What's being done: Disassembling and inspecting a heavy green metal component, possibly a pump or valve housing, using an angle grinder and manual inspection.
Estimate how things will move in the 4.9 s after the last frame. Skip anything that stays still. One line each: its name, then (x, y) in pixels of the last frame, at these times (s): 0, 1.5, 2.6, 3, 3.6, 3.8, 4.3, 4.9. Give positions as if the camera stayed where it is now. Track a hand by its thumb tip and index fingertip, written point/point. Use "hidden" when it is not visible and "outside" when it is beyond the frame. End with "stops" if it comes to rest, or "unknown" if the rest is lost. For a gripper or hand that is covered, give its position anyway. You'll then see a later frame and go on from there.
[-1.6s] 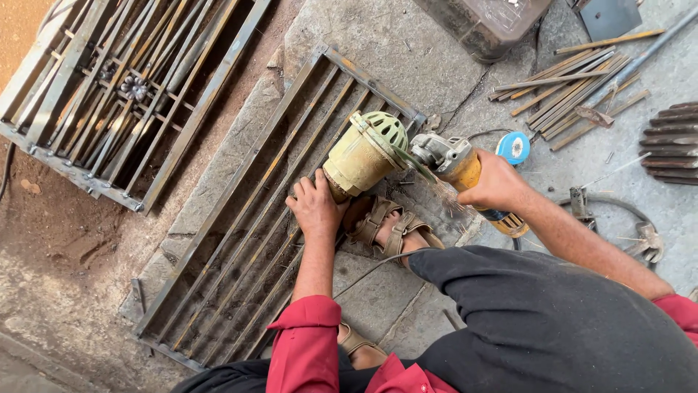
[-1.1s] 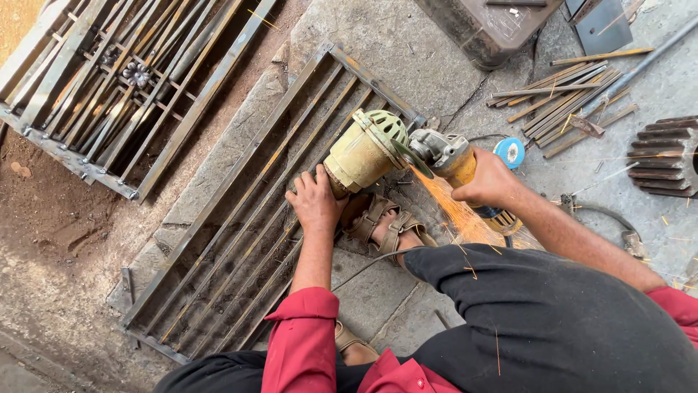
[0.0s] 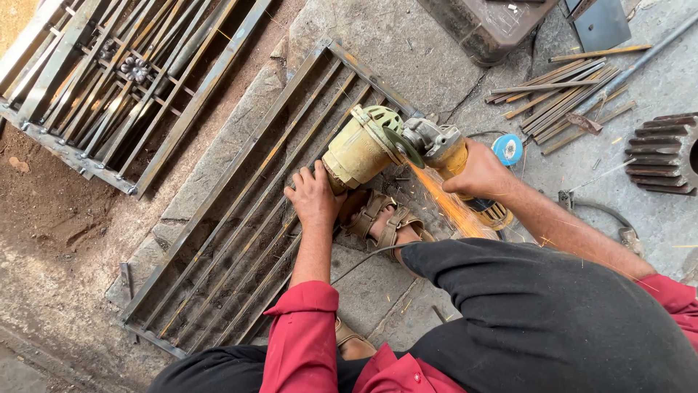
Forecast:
yellow angle grinder: (453, 162) (489, 154) (467, 163) (465, 162) (460, 153) stops
right hand: (448, 186)/(458, 151) (477, 183)/(479, 155) (462, 186)/(466, 157) (462, 185)/(464, 155) (457, 178)/(460, 147) stops

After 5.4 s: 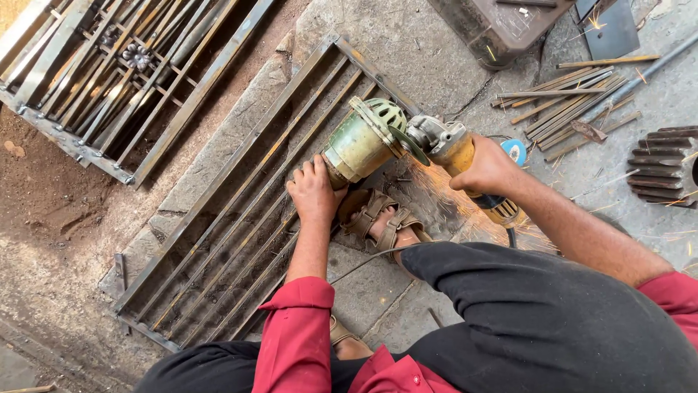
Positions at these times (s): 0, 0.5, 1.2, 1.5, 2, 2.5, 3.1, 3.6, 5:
yellow angle grinder: (459, 157) (460, 158) (483, 157) (473, 161) (471, 167) (466, 160) (463, 162) (461, 160) (470, 164)
left hand: (344, 195)/(314, 156) (344, 194)/(315, 156) (350, 197)/(325, 165) (354, 193)/(321, 161) (351, 194)/(318, 160) (349, 195)/(319, 160) stops
right hand: (455, 182)/(462, 150) (454, 183)/(462, 152) (475, 180)/(480, 155) (468, 186)/(471, 156) (466, 191)/(470, 160) (462, 184)/(466, 151) (458, 187)/(464, 158) (457, 186)/(465, 156) (467, 192)/(478, 160)

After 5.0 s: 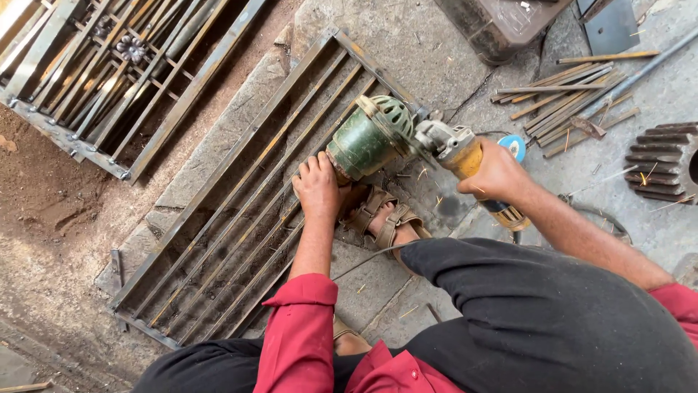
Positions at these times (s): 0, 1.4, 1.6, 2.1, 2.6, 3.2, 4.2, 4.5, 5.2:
green metal foot valve: (366, 140) (364, 134) (367, 135) (365, 138) (369, 165) (370, 145) stops
left hand: (348, 190)/(320, 156) (344, 185)/(318, 145) (346, 186)/(320, 145) (349, 186)/(322, 148) (359, 206)/(332, 171) (353, 194)/(332, 161) (349, 196)/(323, 157) stops
right hand: (463, 188)/(474, 156) (469, 187)/(473, 157) (472, 184)/(473, 155) (466, 177)/(471, 148) (469, 200)/(471, 166) (460, 183)/(462, 165) stops

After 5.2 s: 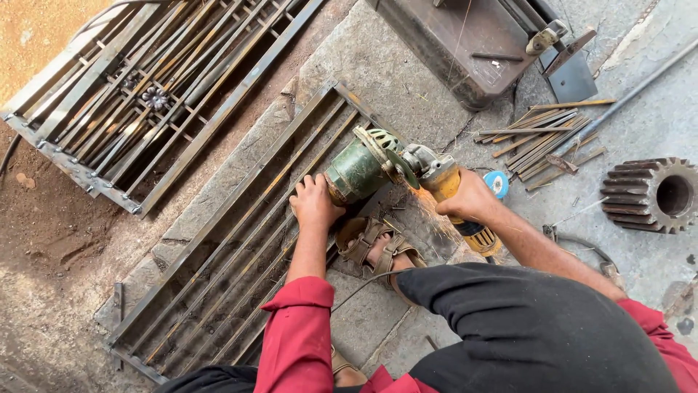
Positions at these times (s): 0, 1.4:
yellow angle grinder: (446, 187) (494, 197)
right hand: (440, 209)/(446, 184) (483, 216)/(482, 195)

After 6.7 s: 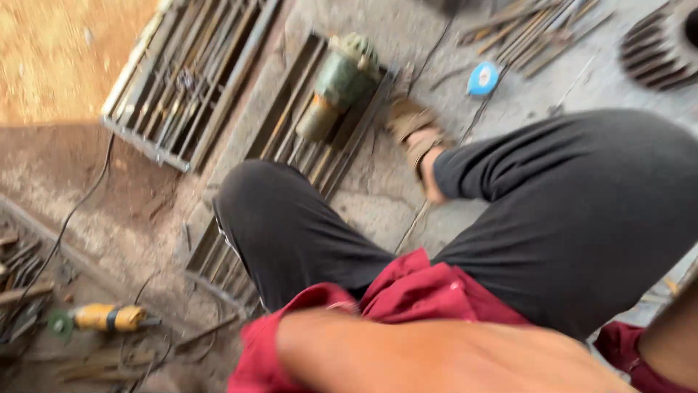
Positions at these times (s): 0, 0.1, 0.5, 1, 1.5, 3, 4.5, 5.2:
green metal foot valve: (339, 82) (339, 82) (339, 82) (339, 82) (339, 82) (339, 82) (400, 32) (405, 78)
left hand: (472, 392)/outside (474, 372)/(511, 363) (487, 178)/(492, 160) (213, 103)/(225, 94) (223, 105)/(232, 104) (421, 112)/(420, 100) (388, 129)/(362, 85) (394, 150)/(375, 122)
right hand: outside (693, 229)/(670, 200) (636, 299)/(590, 211) (443, 175)/(438, 162) (461, 171)/(425, 102) (436, 103)/(443, 79) (393, 87)/(398, 42) (405, 94)/(408, 61)

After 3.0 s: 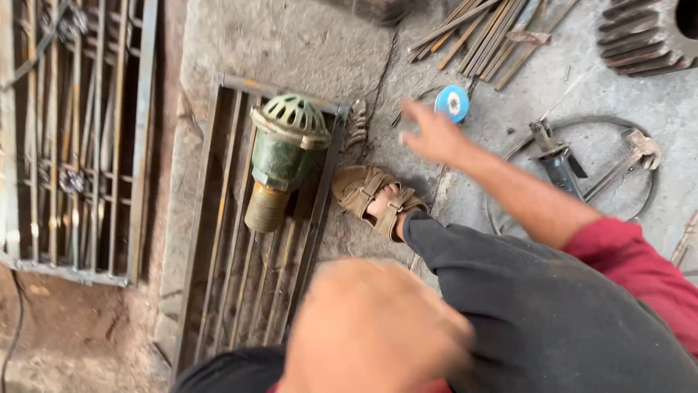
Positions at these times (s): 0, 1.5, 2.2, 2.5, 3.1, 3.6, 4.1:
green metal foot valve: (282, 156) (336, 155) (366, 206) (367, 208) (345, 205) (343, 202) (356, 193)
left hand: (414, 330)/(406, 305) (356, 202)/(304, 156) (374, 249)/(337, 193) (371, 252)/(335, 202) (333, 238)/(352, 216) (321, 226)/(360, 213) (335, 218)/(359, 217)
right hand: (404, 137)/(404, 101) (347, 164)/(333, 85) (367, 181)/(353, 107) (369, 177)/(357, 113) (471, 192)/(504, 154) (482, 196)/(493, 170) (451, 200)/(453, 173)

